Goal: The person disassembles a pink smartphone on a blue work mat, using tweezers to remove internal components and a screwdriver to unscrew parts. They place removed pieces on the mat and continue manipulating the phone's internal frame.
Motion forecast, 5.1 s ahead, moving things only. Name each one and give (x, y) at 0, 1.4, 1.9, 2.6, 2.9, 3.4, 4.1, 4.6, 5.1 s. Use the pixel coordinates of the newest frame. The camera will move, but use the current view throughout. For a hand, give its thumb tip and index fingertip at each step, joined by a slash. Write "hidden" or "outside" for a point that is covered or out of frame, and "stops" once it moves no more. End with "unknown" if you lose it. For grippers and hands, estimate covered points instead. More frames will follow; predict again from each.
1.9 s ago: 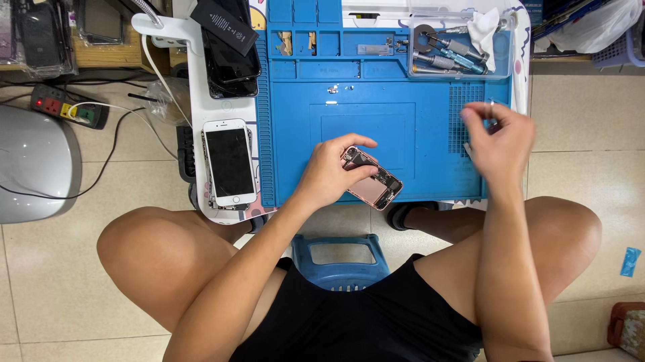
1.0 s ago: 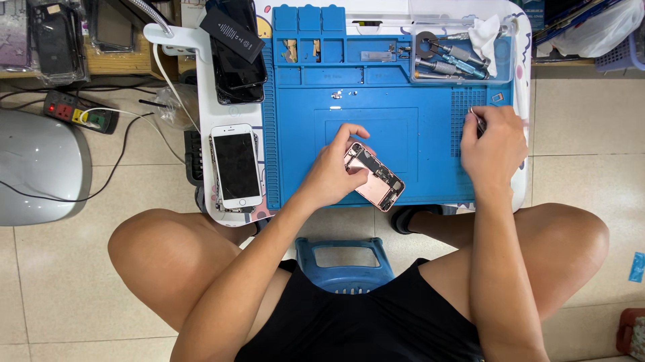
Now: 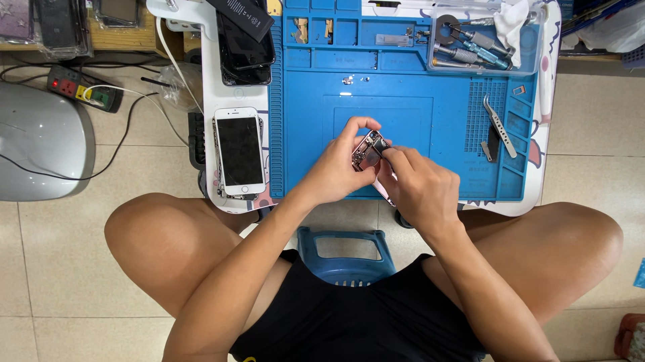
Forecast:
left hand: (370, 172)/(379, 131) (365, 169)/(380, 148) (364, 166)/(384, 144) (358, 148)/(364, 139) (352, 149)/(354, 140) (367, 142)/(368, 142) (374, 148)/(375, 153) (372, 146)/(374, 147) (370, 144)/(372, 146)
right hand: (388, 161)/(387, 158) (392, 143)/(383, 154) (392, 145)/(384, 152) (383, 164)/(396, 156) (388, 163)/(394, 164) (383, 161)/(392, 164) (386, 186)/(387, 168) (397, 164)/(399, 162) (396, 162)/(398, 160)

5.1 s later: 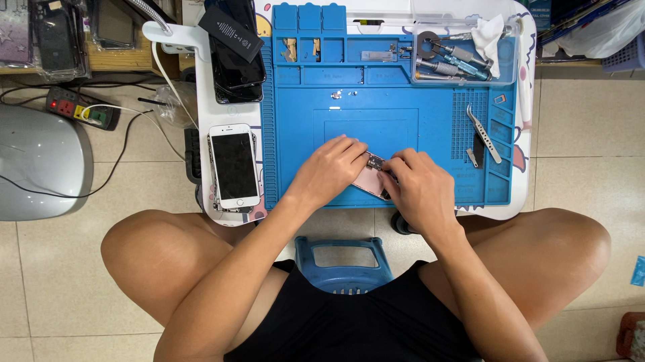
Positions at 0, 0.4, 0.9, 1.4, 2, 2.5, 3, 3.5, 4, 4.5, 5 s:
opened pink smartphone: (371, 175) (371, 173) (370, 174) (370, 175) (367, 170) (363, 167) (357, 169) stops
left hand: (360, 156)/(363, 157) (363, 160)/(362, 154) (358, 154)/(357, 156) (358, 156)/(361, 154) (358, 155)/(361, 155) (351, 168)/(345, 136) (342, 163)/(338, 145) (339, 165)/(332, 164) (335, 162)/(331, 164) (333, 157)/(332, 160) (343, 140)/(341, 143)
right hand: (386, 172)/(389, 170) (382, 175)/(389, 169) (386, 171)/(390, 169) (383, 168)/(386, 162) (375, 172)/(373, 167) (371, 172)/(372, 173) (378, 172)/(377, 173) (361, 161)/(366, 155) (361, 161)/(363, 155) (378, 172)/(383, 159) (378, 178)/(380, 173)

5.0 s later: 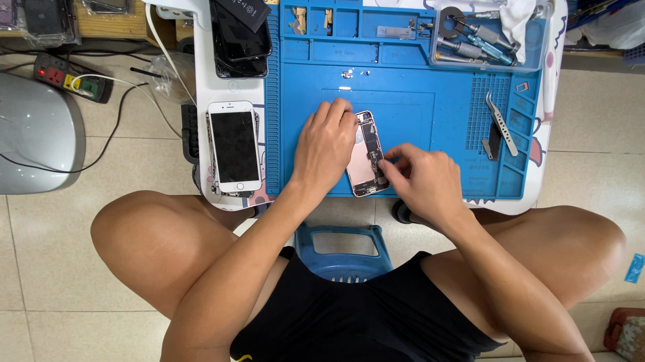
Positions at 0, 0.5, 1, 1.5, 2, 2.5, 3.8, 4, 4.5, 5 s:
curved metal tweezers: (502, 126) (502, 126) (502, 126) (502, 126) (500, 125) (499, 132) (412, 191) (411, 190) (408, 191) (406, 189)
left hand: (352, 124)/(350, 126) (352, 126)/(351, 127) (369, 158)/(362, 125) (366, 159)/(363, 129) (370, 158)/(365, 128) (369, 159)/(364, 129) (366, 159)/(364, 132) (365, 160)/(362, 134) (366, 160)/(355, 148) (368, 160)/(356, 142)
right hand: (386, 166)/(389, 161) (389, 158)/(389, 162) (387, 162)/(387, 160) (397, 161)/(395, 155) (486, 124)/(497, 114) (497, 127)/(498, 118) (403, 180)/(399, 185) (403, 179)/(396, 182) (398, 182)/(396, 180) (396, 180)/(389, 175)

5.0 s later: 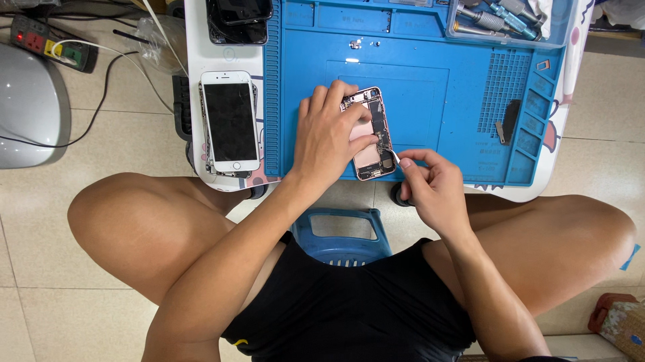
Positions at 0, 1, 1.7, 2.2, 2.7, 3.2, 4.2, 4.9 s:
left hand: (375, 141)/(363, 122) (374, 143)/(364, 106) (374, 146)/(360, 106) (375, 152)/(355, 110) (375, 152)/(354, 110) (377, 153)/(345, 96) stops

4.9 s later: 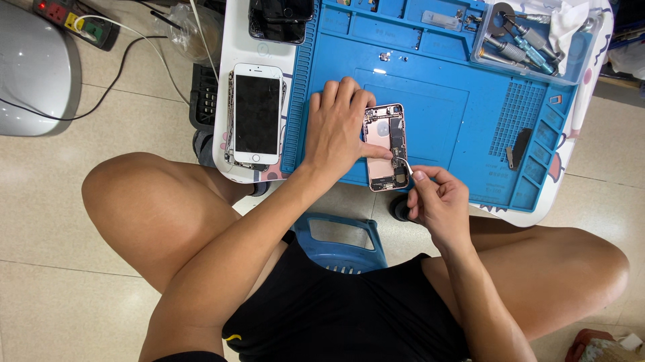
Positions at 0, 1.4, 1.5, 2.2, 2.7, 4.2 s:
curved metal tweezers: (421, 184) (421, 184) (420, 185) (422, 184) (422, 185) (423, 157)
left hand: (392, 162)/(369, 107) (394, 161)/(369, 108) (393, 161)/(370, 107) (391, 159)/(379, 116) stops
right hand: (415, 173)/(408, 169) (417, 173)/(410, 169) (417, 174)/(410, 168) (416, 177)/(408, 170) (414, 174)/(407, 170) (413, 145)/(406, 143)

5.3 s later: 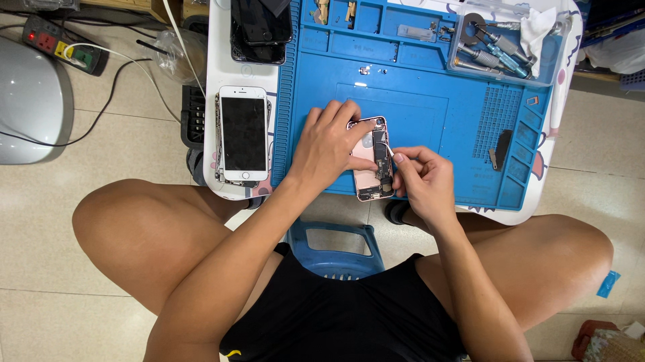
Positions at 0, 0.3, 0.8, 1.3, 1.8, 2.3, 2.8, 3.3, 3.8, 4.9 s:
left hand: (375, 168)/(369, 129) (378, 169)/(375, 124) (374, 170)/(373, 126) (372, 159)/(364, 132) (363, 131)/(363, 130) (362, 127)/(361, 132) (362, 125)/(361, 129) (362, 125)/(361, 130) (363, 123)/(361, 130) (365, 147)/(365, 139)
right hand: (397, 156)/(392, 151) (398, 156)/(392, 151) (397, 155)/(391, 151) (397, 149)/(392, 147) (396, 151)/(391, 149) (396, 151)/(390, 147) (410, 160)/(401, 153) (372, 170)/(397, 159) (378, 179)/(395, 172) (384, 179)/(403, 166)

